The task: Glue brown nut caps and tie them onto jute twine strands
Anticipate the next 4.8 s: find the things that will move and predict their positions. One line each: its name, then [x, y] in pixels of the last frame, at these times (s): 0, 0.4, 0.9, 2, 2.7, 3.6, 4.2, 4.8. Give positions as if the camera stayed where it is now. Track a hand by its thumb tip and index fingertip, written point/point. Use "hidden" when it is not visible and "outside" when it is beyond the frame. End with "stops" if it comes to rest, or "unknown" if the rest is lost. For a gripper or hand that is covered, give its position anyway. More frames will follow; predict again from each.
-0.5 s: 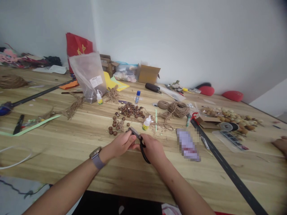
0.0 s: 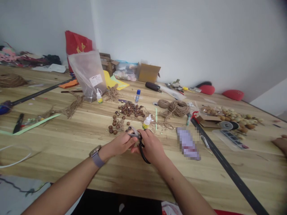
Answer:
black-handled scissors: [141, 141] [141, 142] [141, 142] [141, 141] [141, 142] [148, 135] [147, 137] [143, 137]
brown nut cap: [132, 136] [132, 135] hidden [133, 136] hidden [140, 146] [138, 133] [136, 127]
left hand: [138, 137]/[134, 143] [136, 137]/[130, 145] [133, 140]/[131, 143] [134, 139]/[129, 146] [134, 138]/[129, 146] [141, 148]/[142, 148] [141, 135]/[142, 133] [138, 130]/[136, 126]
right hand: [133, 144]/[137, 133] [135, 144]/[139, 140] [133, 144]/[137, 135] [135, 143]/[139, 139] [135, 143]/[139, 140] [142, 133]/[143, 133] [139, 132]/[139, 141] [137, 137]/[141, 130]

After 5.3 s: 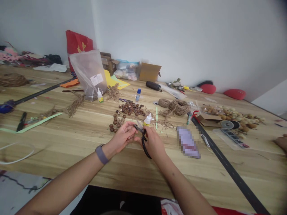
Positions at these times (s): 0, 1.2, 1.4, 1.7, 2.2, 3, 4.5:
brown nut cap: [135, 126] [136, 128] [135, 127] [135, 127] [135, 128] [134, 129] [135, 133]
left hand: [138, 128]/[135, 126] [138, 129]/[136, 128] [138, 129]/[135, 129] [138, 131]/[135, 130] [138, 128]/[134, 129] [137, 131]/[136, 135] [138, 135]/[134, 143]
right hand: [137, 136]/[141, 130] [135, 137]/[141, 131] [134, 139]/[140, 132] [136, 138]/[142, 135] [135, 138]/[141, 134] [134, 140]/[140, 133] [136, 143]/[140, 142]

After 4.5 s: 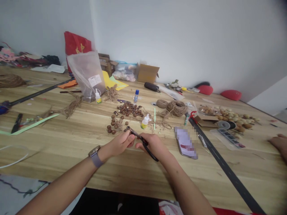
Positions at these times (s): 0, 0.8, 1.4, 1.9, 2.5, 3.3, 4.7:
left hand: [136, 136]/[131, 144] [136, 139]/[129, 148] [136, 143]/[132, 146] [134, 131]/[133, 135] [135, 135]/[128, 144] [134, 134]/[129, 141] [133, 132]/[131, 137]
right hand: [133, 144]/[138, 143] [134, 145]/[140, 143] [133, 145]/[139, 141] [133, 138]/[139, 139] [133, 142]/[139, 141] [132, 141]/[139, 138] [133, 139]/[139, 139]

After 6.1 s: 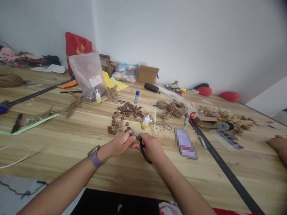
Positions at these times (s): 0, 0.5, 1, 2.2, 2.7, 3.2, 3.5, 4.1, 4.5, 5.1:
left hand: [135, 136]/[130, 144] [138, 140]/[132, 147] [137, 140]/[133, 147] [131, 135]/[129, 141] [135, 137]/[132, 140] stops

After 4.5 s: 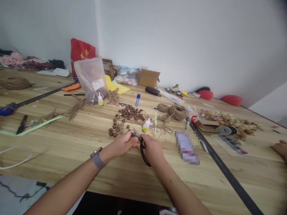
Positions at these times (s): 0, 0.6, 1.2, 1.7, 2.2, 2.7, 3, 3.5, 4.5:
black-handled scissors: [141, 143] [142, 143] [142, 145] [141, 144] [143, 144] [151, 141] [170, 138] [159, 137] [169, 139]
left hand: [137, 137]/[135, 141] [137, 138]/[134, 143] [137, 139]/[132, 145] [135, 139]/[134, 143] [135, 139]/[131, 144] [134, 137]/[131, 142] [135, 139]/[132, 143] [128, 131]/[129, 135] [123, 137]/[125, 140]
right hand: [135, 142]/[139, 141] [133, 145]/[137, 138] [132, 145]/[139, 142] [132, 146]/[137, 139] [131, 147]/[138, 144] [141, 141]/[146, 134] [165, 141]/[170, 132] [158, 133]/[157, 133] [133, 144]/[132, 141]

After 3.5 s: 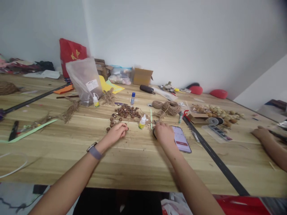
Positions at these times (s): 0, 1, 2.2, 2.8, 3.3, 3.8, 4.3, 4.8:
black-handled scissors: [155, 131] [163, 131] stops
white glue bottle with yellow label: [143, 122] [143, 122] [143, 122] [141, 121] [148, 118] [148, 120] stops
brown nut cap: [127, 128] [131, 137] [133, 131] [128, 128] [129, 127] [130, 128] [132, 130] [133, 131]
left hand: [126, 128]/[127, 132] [121, 135]/[123, 138] [133, 131]/[131, 134] [129, 130]/[129, 126] [126, 129]/[129, 124] [128, 131]/[131, 125] [130, 131]/[132, 129] [130, 131]/[133, 131]
right hand: [153, 128]/[153, 128] [131, 140]/[130, 138] [131, 135]/[129, 129] [140, 124]/[142, 121] [152, 120]/[153, 119] [154, 120]/[151, 117] [150, 121]/[149, 115] [150, 122]/[149, 116]

